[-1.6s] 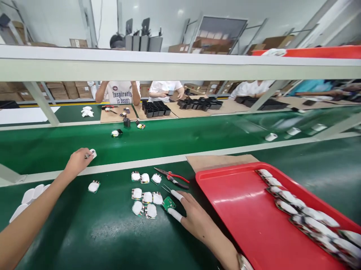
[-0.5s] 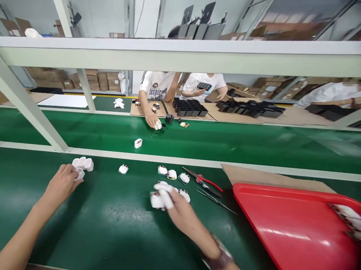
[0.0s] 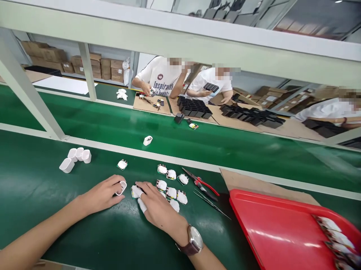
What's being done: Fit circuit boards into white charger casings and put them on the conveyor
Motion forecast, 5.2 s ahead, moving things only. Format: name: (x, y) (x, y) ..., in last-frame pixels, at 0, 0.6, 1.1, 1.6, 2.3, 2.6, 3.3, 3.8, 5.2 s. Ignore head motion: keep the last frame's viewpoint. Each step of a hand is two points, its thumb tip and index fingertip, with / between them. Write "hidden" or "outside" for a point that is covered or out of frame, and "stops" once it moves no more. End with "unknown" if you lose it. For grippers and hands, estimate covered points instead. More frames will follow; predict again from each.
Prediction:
white charger casing: (120, 187) (119, 193) (122, 193) (124, 196) (125, 196) (125, 179) (198, 152) stops
white charger casing: (73, 154) (73, 154) (73, 154) (73, 154) (73, 154) (73, 154) (85, 155) (119, 184) (119, 194)
circuit board with white pad: (136, 192) (134, 190) (131, 195) (130, 196) hidden hidden hidden hidden hidden
circuit board with white pad: (122, 164) (122, 164) (122, 164) (122, 164) (122, 164) (122, 164) (120, 164) (130, 186) (125, 194)
left hand: (121, 195)/(117, 197) (123, 208)/(125, 178) (119, 196)/(126, 177) (122, 199)/(129, 180) (122, 200)/(127, 199) (126, 179)/(126, 183) (93, 155)/(85, 154) (122, 194)/(118, 189) (126, 192)/(124, 186)
right hand: (147, 202)/(136, 194) (143, 200)/(136, 198) (138, 202)/(130, 191) (137, 203)/(131, 200) (134, 202)/(129, 191) (150, 195)/(146, 182) (121, 170)/(124, 168) (137, 191)/(131, 183) (133, 201)/(127, 191)

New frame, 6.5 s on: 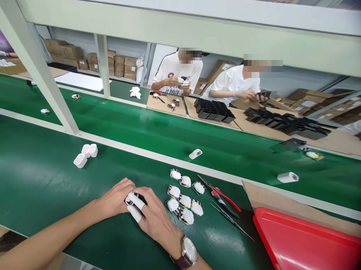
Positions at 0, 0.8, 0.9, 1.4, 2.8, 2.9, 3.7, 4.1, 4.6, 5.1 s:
white charger casing: (130, 199) (133, 203) (135, 203) (152, 158) (224, 156) stops
white charger casing: (93, 150) (93, 150) (93, 150) (93, 150) (142, 192) (141, 191) (144, 196) (154, 192) (155, 136) (172, 145)
white charger casing: (86, 150) (86, 150) (86, 150) (86, 150) (86, 150) (86, 150) (86, 150) (86, 150) (86, 150) (93, 145)
circuit board with white pad: (175, 174) (175, 174) (175, 174) (177, 175) (149, 194) (147, 193) (144, 195) hidden hidden hidden
circuit board with white pad: (185, 181) (185, 181) (185, 181) (185, 181) (185, 181) (185, 181) (185, 181) (185, 181) (185, 176) (146, 191)
left hand: (138, 202)/(137, 196) (127, 206)/(133, 201) (128, 204)/(131, 204) (139, 159)/(138, 162) (140, 197)/(145, 178) (139, 196)/(145, 178) (137, 201)/(142, 196) (140, 197)/(141, 201) (144, 139)/(143, 138) (99, 144)/(97, 143)
right hand: (135, 205)/(128, 198) (140, 205)/(131, 197) (141, 205)/(132, 197) (179, 192)/(175, 183) (159, 204)/(151, 193) (160, 206)/(150, 197) (149, 201)/(141, 195) (166, 202)/(163, 187) (197, 186)/(188, 181) (156, 203)/(151, 200)

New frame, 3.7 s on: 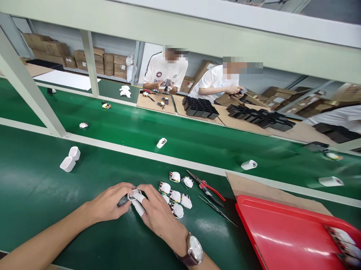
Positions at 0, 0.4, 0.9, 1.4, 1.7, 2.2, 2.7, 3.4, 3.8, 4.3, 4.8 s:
white charger casing: (133, 196) (140, 190) (140, 135) (229, 160) stops
white charger casing: (74, 153) (74, 153) (74, 153) (80, 147) (121, 187) (122, 192) (123, 194) (132, 197) (140, 130) (163, 144) (163, 144)
white charger casing: (68, 164) (68, 164) (68, 164) (68, 164) (68, 164) (68, 164) (68, 164) (68, 164) (68, 164) (97, 174) (124, 184)
circuit board with white pad: (175, 176) (175, 176) (175, 172) (138, 190) (144, 192) (131, 193) hidden hidden hidden hidden hidden
circuit board with white pad: (83, 125) (83, 125) (83, 125) (83, 125) (83, 125) (83, 125) (83, 125) (83, 125) (83, 125) (149, 141) (137, 189)
left hand: (128, 200)/(133, 196) (131, 197)/(132, 201) (134, 138)/(133, 137) (87, 146)/(86, 145) (133, 198)/(135, 182) (124, 197)/(129, 177) (124, 198)/(130, 181) (126, 203)/(129, 207) (132, 134)/(129, 137) unknown
right hand: (140, 199)/(132, 195) (157, 199)/(153, 185) (186, 181)/(177, 177) (148, 201)/(142, 198) (152, 199)/(146, 190) (141, 202)/(133, 192) (142, 205)/(130, 200) (151, 200)/(147, 184) (170, 171)/(167, 161) (153, 143)/(155, 143) (143, 202)/(146, 202)

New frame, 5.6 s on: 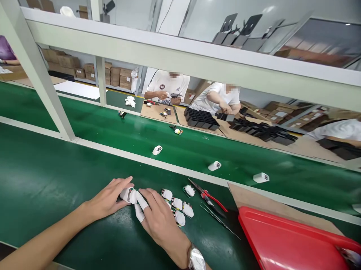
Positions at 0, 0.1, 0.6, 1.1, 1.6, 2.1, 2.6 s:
left hand: (127, 200)/(132, 177) (126, 200)/(132, 177) (127, 204)/(132, 179) (127, 204)/(134, 181) (125, 204)/(132, 177) (124, 205)/(132, 179) (127, 200)/(132, 202)
right hand: (145, 207)/(139, 204) (145, 208)/(140, 207) (136, 205)/(132, 200) (143, 207)/(138, 211) (132, 204)/(127, 192) (136, 204)/(129, 197) (150, 210)/(147, 195)

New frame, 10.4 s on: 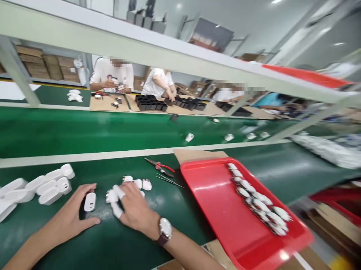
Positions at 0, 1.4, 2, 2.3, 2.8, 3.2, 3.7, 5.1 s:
white charger casing: (90, 202) (68, 205) (65, 209) (69, 207) (95, 189) (90, 143) (94, 147) (94, 147)
white charger casing: (68, 171) (68, 171) (68, 171) (68, 171) (68, 171) (68, 171) (93, 186) (94, 211)
circuit board with white pad: (112, 197) (99, 202) (96, 205) hidden hidden hidden hidden hidden
circuit board with white pad: (128, 180) (128, 180) (128, 180) (128, 180) (128, 180) (127, 179) (116, 180) (99, 209)
left hand: (95, 213)/(94, 187) (93, 210)/(96, 187) (95, 211)/(98, 188) (94, 211)/(99, 203) (98, 192)/(98, 198) (88, 148)/(85, 147) (91, 190)/(97, 177) (105, 211)/(98, 199)
right hand: (115, 203)/(112, 193) (113, 206)/(104, 207) (104, 210)/(96, 203) (106, 205)/(95, 202) (139, 181)/(134, 176) (134, 181)/(130, 181) (122, 183)/(115, 177) (107, 215)/(96, 207)

